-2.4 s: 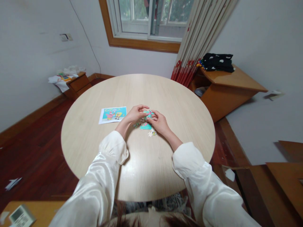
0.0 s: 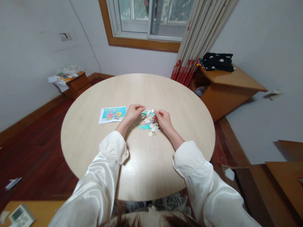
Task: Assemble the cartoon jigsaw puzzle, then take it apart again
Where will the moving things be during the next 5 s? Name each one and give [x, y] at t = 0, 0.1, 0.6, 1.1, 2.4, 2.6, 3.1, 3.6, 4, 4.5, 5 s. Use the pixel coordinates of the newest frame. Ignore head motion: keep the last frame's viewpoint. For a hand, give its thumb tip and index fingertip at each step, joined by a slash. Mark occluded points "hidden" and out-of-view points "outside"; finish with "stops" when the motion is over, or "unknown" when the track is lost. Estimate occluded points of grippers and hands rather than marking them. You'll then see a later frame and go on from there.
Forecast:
left hand: [147, 108]/[145, 109] [146, 108]/[146, 109] [144, 129]/[144, 125] [143, 123]/[143, 124] [144, 115]/[141, 117] [143, 115]/[140, 116] [144, 117]/[142, 115] [146, 117]/[143, 117] [145, 119]/[143, 119] [145, 120]/[144, 121] [145, 122]/[146, 121]
right hand: [153, 110]/[155, 116] [152, 111]/[154, 115] [152, 118]/[153, 120] [147, 124]/[147, 125] [146, 116]/[147, 118] [148, 114]/[149, 116] [148, 113]/[146, 118] [144, 116]/[145, 119] [145, 116]/[145, 120] [145, 118]/[143, 121] [144, 119]/[142, 121]

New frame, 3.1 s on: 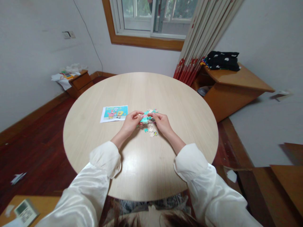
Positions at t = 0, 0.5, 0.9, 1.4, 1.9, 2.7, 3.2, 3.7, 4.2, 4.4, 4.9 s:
left hand: [145, 116]/[143, 115] [148, 117]/[144, 116] [146, 119]/[145, 119] [147, 119]/[146, 121] [146, 122]/[147, 121] [147, 120]/[145, 119] [148, 123]/[149, 120] [142, 121]/[146, 120] [142, 121]/[143, 117] [148, 131]/[147, 120] [138, 122]/[143, 121]
right hand: [150, 113]/[148, 118] [146, 116]/[146, 119] [146, 116]/[147, 119] [146, 118]/[145, 121] [145, 118]/[143, 120] [149, 115]/[148, 117] [150, 116]/[147, 119] [152, 113]/[152, 116] [156, 115]/[155, 112] [151, 123]/[150, 114] [153, 115]/[150, 113]

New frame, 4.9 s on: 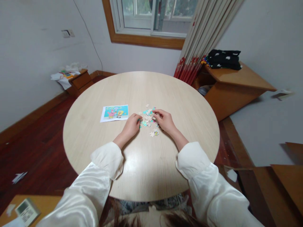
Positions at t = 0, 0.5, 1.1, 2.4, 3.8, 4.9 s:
left hand: [138, 121]/[143, 120] [147, 120]/[148, 118] [143, 117]/[142, 118] [143, 122]/[145, 118] [139, 115]/[136, 121] [140, 123]/[143, 121]
right hand: [153, 115]/[151, 113] [151, 115]/[149, 111] [151, 115]/[149, 113] [147, 118]/[146, 115] [145, 121]/[143, 113] [153, 121]/[150, 117]

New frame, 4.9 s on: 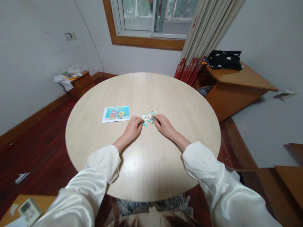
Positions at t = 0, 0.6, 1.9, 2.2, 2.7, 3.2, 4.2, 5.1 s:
left hand: [141, 123]/[144, 122] [135, 118]/[137, 118] [148, 121]/[146, 119] [148, 121]/[146, 121] [148, 122]/[146, 121] [150, 123]/[146, 120] [147, 121]/[144, 119] [143, 121]/[143, 118]
right hand: [154, 122]/[150, 118] [161, 110]/[157, 108] [147, 118]/[146, 116] [147, 120]/[144, 119] [148, 118]/[148, 117] [148, 120]/[147, 121] [152, 116]/[153, 115] [149, 115]/[148, 118]

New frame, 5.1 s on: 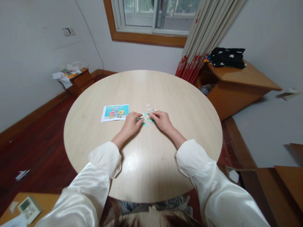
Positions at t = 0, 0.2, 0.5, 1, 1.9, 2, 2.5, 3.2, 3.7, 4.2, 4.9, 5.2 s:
colorful jigsaw puzzle pieces: [147, 118] [146, 118] [146, 118] [145, 119] [147, 118] [147, 119] [149, 118] [148, 116] [149, 111] [150, 113] [151, 109] [151, 113]
left hand: [143, 119]/[143, 117] [143, 119]/[144, 117] [144, 118]/[145, 117] [142, 116]/[141, 119] [142, 115]/[142, 118] [141, 115]/[141, 116] [148, 129]/[143, 116] [142, 114]/[142, 107] [147, 116]/[152, 110] [145, 114]/[145, 108] [146, 103]/[150, 99] [145, 121]/[144, 108]
right hand: [149, 114]/[148, 116] [147, 116]/[147, 118] [146, 116]/[143, 117] [145, 118]/[145, 118] [150, 115]/[149, 115] [152, 113]/[150, 112] [150, 128]/[155, 112] [152, 115]/[153, 103] [150, 114]/[146, 107] [152, 119]/[153, 104] [150, 104]/[148, 97] [153, 118]/[156, 104]

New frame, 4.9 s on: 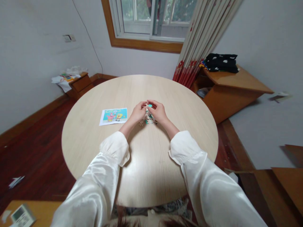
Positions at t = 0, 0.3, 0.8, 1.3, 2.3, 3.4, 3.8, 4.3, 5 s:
left hand: [144, 107]/[148, 103] [144, 125]/[142, 111] [145, 111]/[148, 106] [147, 118]/[149, 113] [145, 113]/[149, 107] [145, 131]/[143, 121] [141, 120]/[139, 113] [143, 139]/[141, 143] [143, 140]/[139, 146]
right hand: [148, 108]/[145, 101] [151, 122]/[153, 108] [152, 110]/[147, 105] [149, 118]/[146, 112] [149, 112]/[145, 106] [145, 119]/[147, 110] [144, 114]/[147, 107] [145, 131]/[152, 136] [150, 127]/[155, 133]

